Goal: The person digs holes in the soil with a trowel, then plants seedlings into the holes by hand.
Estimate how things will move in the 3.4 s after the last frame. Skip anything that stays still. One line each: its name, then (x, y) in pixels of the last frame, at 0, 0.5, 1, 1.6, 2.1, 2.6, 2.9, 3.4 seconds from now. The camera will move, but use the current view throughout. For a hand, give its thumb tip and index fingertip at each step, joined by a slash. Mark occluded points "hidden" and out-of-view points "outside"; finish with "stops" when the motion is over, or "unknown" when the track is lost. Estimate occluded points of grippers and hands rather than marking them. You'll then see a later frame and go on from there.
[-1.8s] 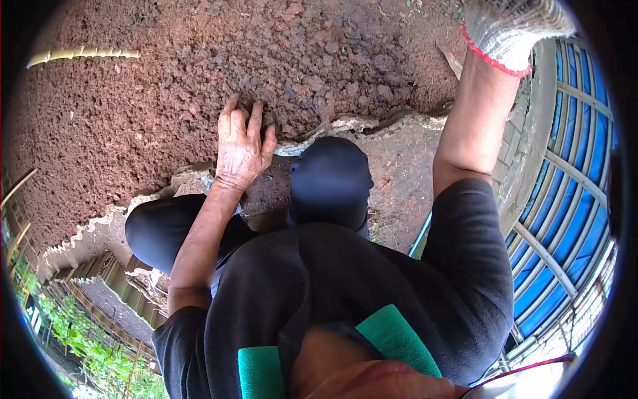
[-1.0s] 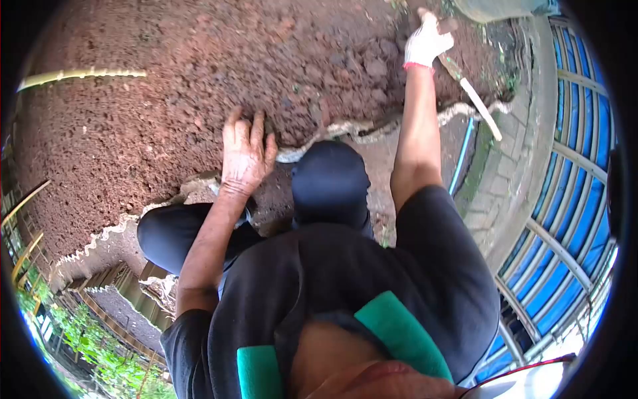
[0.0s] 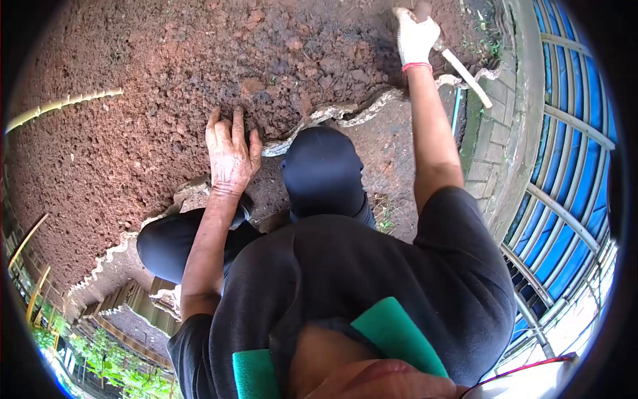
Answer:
narrow soil-covered metal trowel: (422, 11) (391, 20) (406, 13) (388, 14) (356, 17) (359, 66) (379, 54) (415, 18)
left hand: (253, 135)/(241, 109) (253, 131)/(240, 108) (254, 131)/(242, 106) (302, 93)/(297, 56) (218, 42)/(204, 40) (274, 88)/(261, 56) (241, 30)/(226, 39) (232, 128)/(239, 101)
right hand: (401, 9)/(406, 17) outside outside outside/(368, 1) outside (394, 26)/(383, 10) (422, 34)/(402, 9) outside

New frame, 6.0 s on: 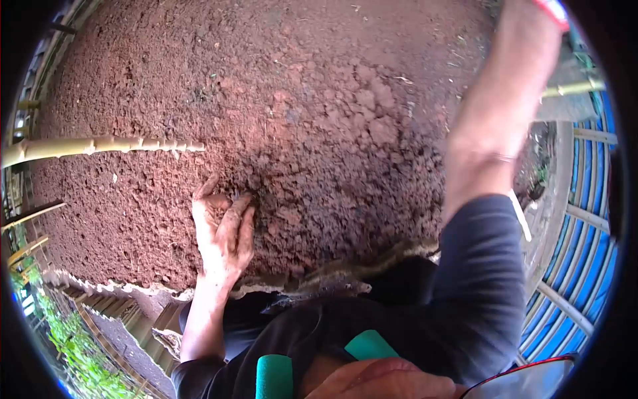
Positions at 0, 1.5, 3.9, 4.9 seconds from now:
narrow soil-covered metal trowel: hidden (353, 108) (325, 22) (363, 60)
left hand: (250, 213)/(249, 196) (288, 172)/(277, 150) (149, 285)/(141, 284) (152, 282)/(146, 282)
right hand: outside (356, 155)/(363, 135) (323, 27)/(333, 29) (366, 67)/(376, 71)

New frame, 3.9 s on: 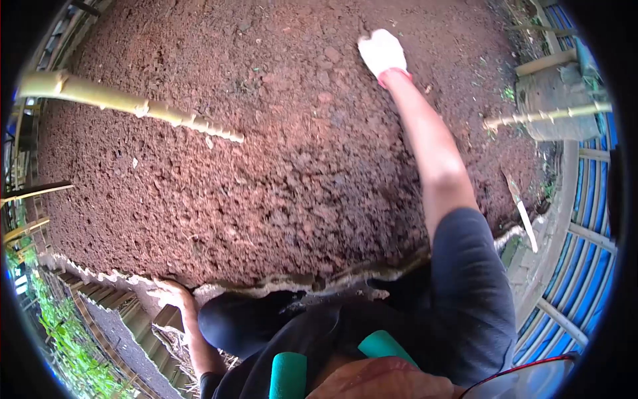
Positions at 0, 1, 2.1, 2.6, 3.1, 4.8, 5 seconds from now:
narrow soil-covered metal trowel: (365, 33) (402, 73) (413, 90) (411, 93) (419, 58) hidden hidden
right hand: (364, 37)/(371, 41) (406, 80)/(411, 84) (424, 102)/(429, 100) (413, 94)/(418, 92) (428, 76)/(432, 78) unknown

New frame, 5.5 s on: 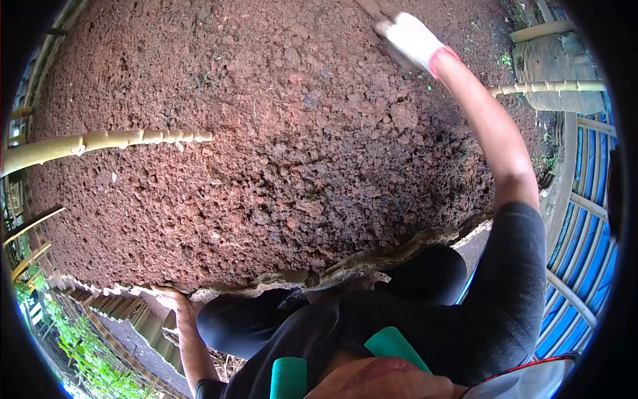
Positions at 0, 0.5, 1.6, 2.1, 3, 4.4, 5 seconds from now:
narrow soil-covered metal trowel: (378, 16) hidden outside (363, 24) hidden hidden (270, 11)
right hand: (377, 27)/(390, 37) outside outside (357, 21)/(376, 24) outside outside (284, 24)/(307, 18)

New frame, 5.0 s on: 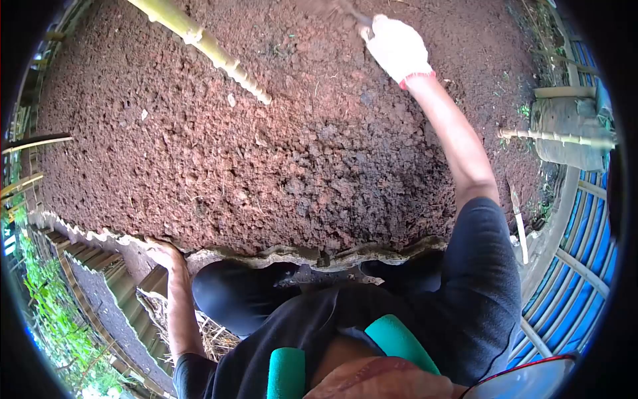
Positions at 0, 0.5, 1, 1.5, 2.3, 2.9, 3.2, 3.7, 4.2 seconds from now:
narrow soil-covered metal trowel: (351, 12) (382, 69) stops
bunch of dry roots and twigs: hidden hidden hidden hidden hidden (361, 117) (415, 230) (325, 240) hidden
left hand: (146, 235)/(139, 234) (150, 237)/(145, 238) (140, 241)/(142, 240) (145, 235)/(141, 234) (148, 238)/(147, 237) (151, 226)/(146, 237) (175, 239)/(171, 205) (329, 226)/(339, 219) (139, 314)/(141, 302)
right hand: (363, 28)/(380, 30) (407, 55)/(413, 66) outside (478, 11)/(479, 5) outside (355, 90)/(346, 81) (419, 219)/(405, 196) (354, 268)/(347, 245) (390, 218)/(385, 192)

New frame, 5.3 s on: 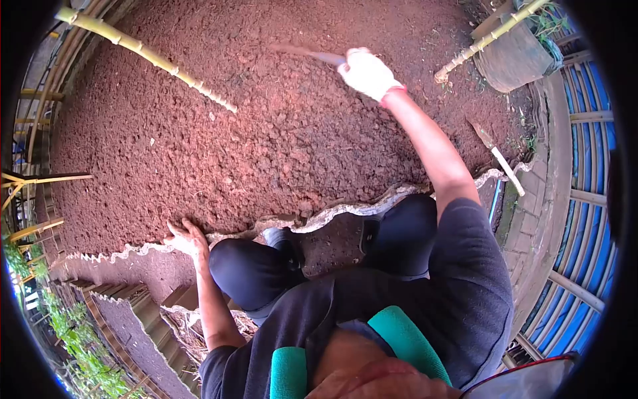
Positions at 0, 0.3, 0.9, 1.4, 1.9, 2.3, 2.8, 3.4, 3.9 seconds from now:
narrow soil-covered metal trowel: (323, 57) (381, 78) (382, 101) (397, 150) (309, 164) (287, 157) (272, 182) (288, 172) (273, 132)
sickle knife with pale wooden handle: (498, 156) (498, 156) (498, 156) (498, 156) (468, 134) (321, 172) (300, 173) (338, 120) (356, 122)
left hand: (182, 218)/(164, 221) (182, 221)/(164, 223) (302, 103)/(284, 86) (411, 135)/(411, 144) (321, 166)/(322, 165) (296, 168)/(302, 163) (282, 184)/(283, 182) (294, 197)/(295, 184) (287, 155)/(271, 135)
right hand: (343, 64)/(351, 63) (389, 92)/(395, 103) (412, 119)/(406, 134) (429, 202)/(421, 185) (463, 144)/(464, 131) (315, 180)/(312, 154) (295, 176)/(301, 158) (330, 127)/(344, 123) (335, 131)/(343, 108)

